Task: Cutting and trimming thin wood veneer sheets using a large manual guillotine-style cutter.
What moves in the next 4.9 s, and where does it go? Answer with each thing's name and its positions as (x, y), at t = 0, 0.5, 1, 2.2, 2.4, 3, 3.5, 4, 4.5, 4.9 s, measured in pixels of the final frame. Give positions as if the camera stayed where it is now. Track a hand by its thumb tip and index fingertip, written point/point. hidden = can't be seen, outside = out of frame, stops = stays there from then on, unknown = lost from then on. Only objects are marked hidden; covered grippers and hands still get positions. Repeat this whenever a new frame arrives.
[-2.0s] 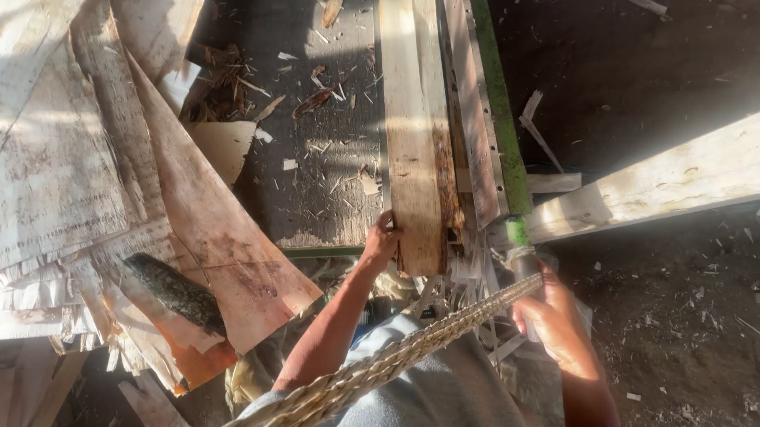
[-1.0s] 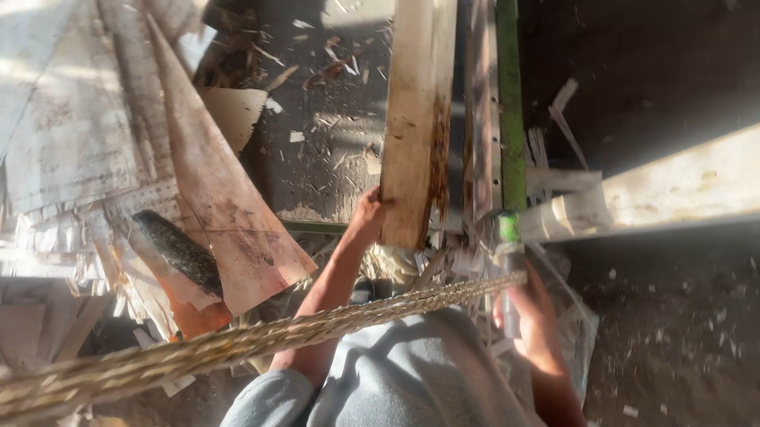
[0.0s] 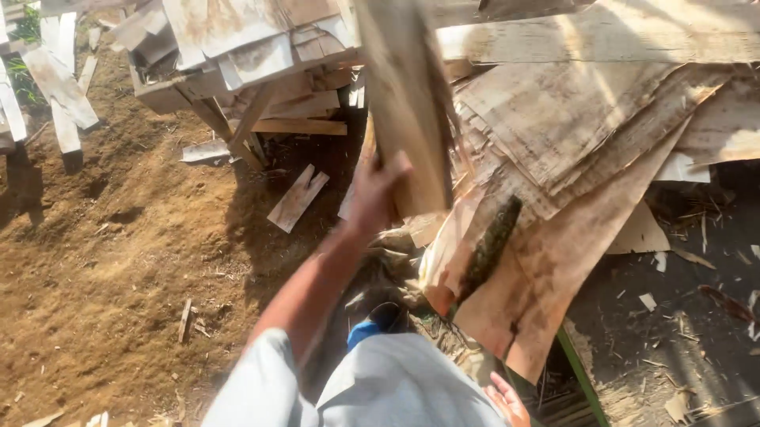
narrow veneer strip with dark bark edge: (406, 95) (352, 9) (352, 9) (352, 9) (352, 9) hidden hidden hidden hidden hidden
long pale narrow veneer strip: (594, 38) (594, 38) (594, 38) outside (633, 85) outside outside outside outside outside
left hand: (404, 161)/(399, 141) (473, 252)/(477, 227) (443, 179)/(446, 181) (427, 227)/(440, 222) (417, 285)/(424, 289) (592, 362)/(602, 352) outside outside outside outside
right hand: (491, 387)/(492, 372) (508, 382)/(512, 367) (497, 336)/(495, 326) (478, 205)/(472, 212) (490, 258)/(498, 260) outside outside outside outside outside

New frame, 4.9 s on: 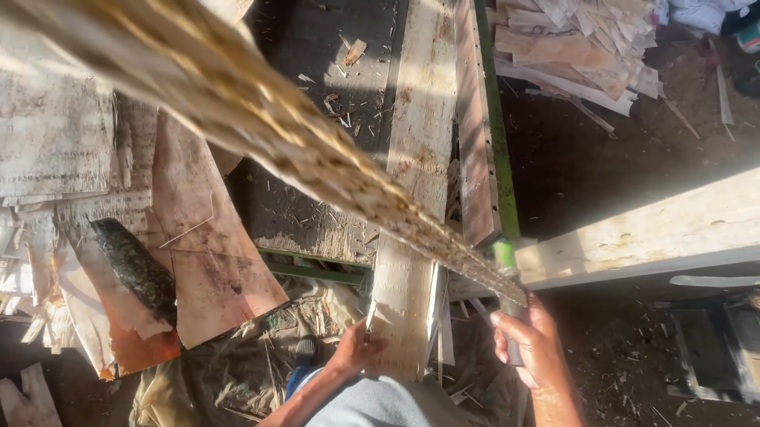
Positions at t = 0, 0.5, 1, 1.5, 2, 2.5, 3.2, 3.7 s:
green cutter blade arm with handle: (489, 125) (491, 141) (491, 136) (497, 146) (508, 155) (486, 171) (485, 134) (496, 137)
long pale narrow veneer strip: (418, 166) (423, 172) (422, 164) (430, 167) (435, 163) (436, 166) (396, 153) (394, 145)
left hand: (386, 344)/(386, 321) (395, 309)/(404, 297) (397, 294)/(397, 281) (398, 289)/(398, 273) (410, 261)/(404, 250) (413, 254)/(403, 236) (341, 295)/(352, 282) (355, 292)/(360, 279)
right hand: (496, 317)/(501, 290) (495, 314)/(500, 286) (501, 313)/(504, 285) (489, 321)/(497, 293) (496, 310)/(507, 292) (464, 319)/(472, 311) (467, 318)/(481, 312) (421, 322)/(419, 304)

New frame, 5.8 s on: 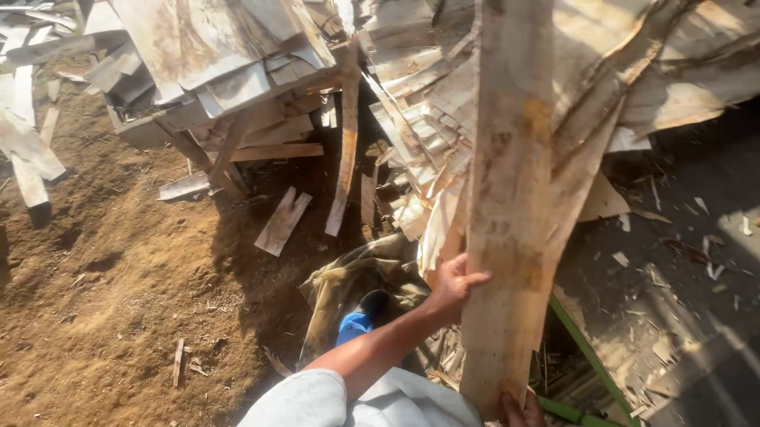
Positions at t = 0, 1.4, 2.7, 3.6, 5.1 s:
long pale narrow veneer strip: (513, 190) (285, 40) stops
wide tapered veneer sheet: (588, 53) (588, 53) (588, 53) (562, 44) outside
left hand: (490, 274)/(493, 259) (486, 244)/(484, 239) (467, 217)/(468, 213) (423, 209)/(421, 209) (438, 113)/(449, 124)
right hand: (510, 407)/(513, 391) (500, 286)/(522, 288) (542, 237)/(543, 233) (524, 194)/(529, 202) (443, 172)/(473, 153)

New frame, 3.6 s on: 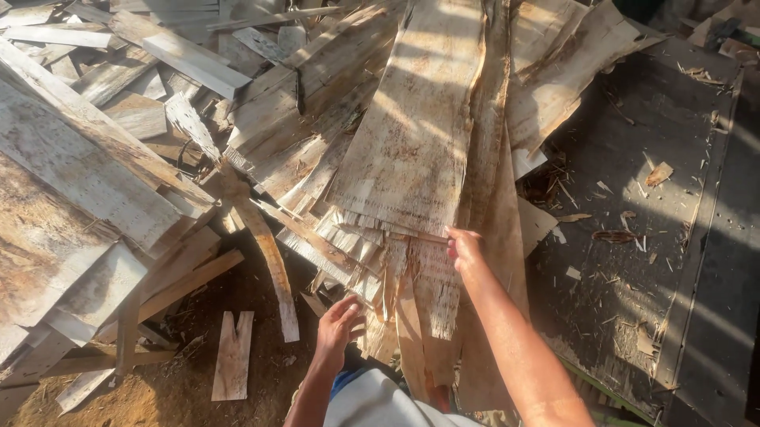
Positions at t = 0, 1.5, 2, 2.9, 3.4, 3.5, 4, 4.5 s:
wide tapered veneer sheet: (413, 119) (295, 67) (377, 65) (559, 185) (698, 229) outside outside outside
left hand: (356, 305)/(355, 296) (324, 192)/(341, 197) (410, 208)/(406, 184) (413, 254)/(415, 218) (404, 250)/(406, 215) (404, 248)/(405, 214) (425, 265)/(425, 238) (579, 385)/(587, 384)
right hand: (446, 225)/(454, 228) (359, 248)/(379, 216) (487, 210)/(481, 220) (599, 337)/(593, 333) (681, 363)/(674, 358) (712, 387)/(709, 376) (671, 384)/(663, 369) outside

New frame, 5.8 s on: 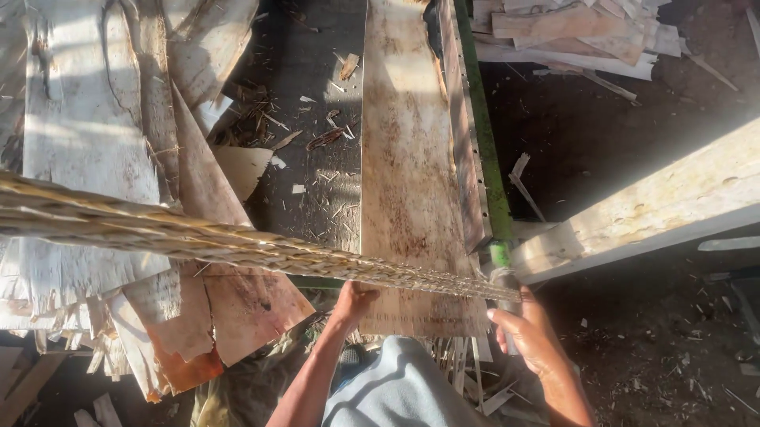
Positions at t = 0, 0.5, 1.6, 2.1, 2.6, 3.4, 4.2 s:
green cutter blade arm with handle: (479, 125) (484, 129) (507, 139) (497, 147) (490, 153) (470, 135) (491, 130)
wide tapered veneer sheet: (413, 172) (419, 155) (425, 165) (427, 159) (423, 157) (409, 140) (365, 177)
left hand: (377, 292)/(372, 280) (389, 255)/(383, 242) (384, 240)/(378, 219) (396, 227)/(390, 208) (394, 225)/(385, 204) (384, 228)/(379, 213) (295, 299)/(298, 276)
right hand: (490, 314)/(499, 285) (494, 311)/(503, 282) (522, 299)/(532, 267) (503, 313)/(518, 282) (496, 306)/(511, 279) (485, 314)/(496, 304) (499, 314)/(511, 303)

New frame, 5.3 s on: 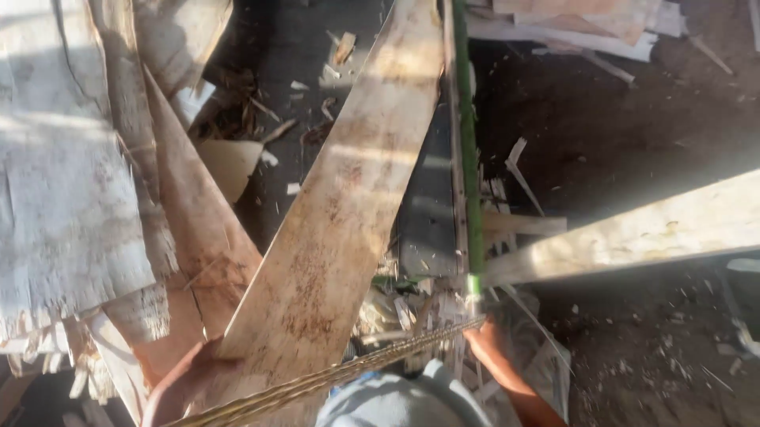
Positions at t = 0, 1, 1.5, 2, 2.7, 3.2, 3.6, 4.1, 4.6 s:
green cutter blade arm with handle: (468, 142) (499, 131) (475, 141) (494, 132) (498, 142) (500, 139) (499, 141) (486, 148) (474, 142)
wide tapered veneer sheet: (344, 208) (358, 205) (358, 201) (365, 197) (358, 204) (361, 204) (366, 207) (363, 207) (352, 204)
left hand: (243, 364)/(231, 341) (258, 356)/(239, 330) (258, 354)/(253, 333) (256, 362)/(236, 340) (259, 358)/(260, 334) (260, 364)/(262, 342) (270, 355)/(274, 331) (263, 357)/(268, 337) (247, 349)/(253, 323)
right hand: (472, 335)/(475, 339) (525, 334)/(532, 313) (468, 332)/(480, 326) (503, 323)/(519, 317) (517, 329)/(527, 322) (511, 331)/(529, 321) (511, 333)/(526, 325) (486, 321)/(503, 321) (492, 327)/(512, 320)

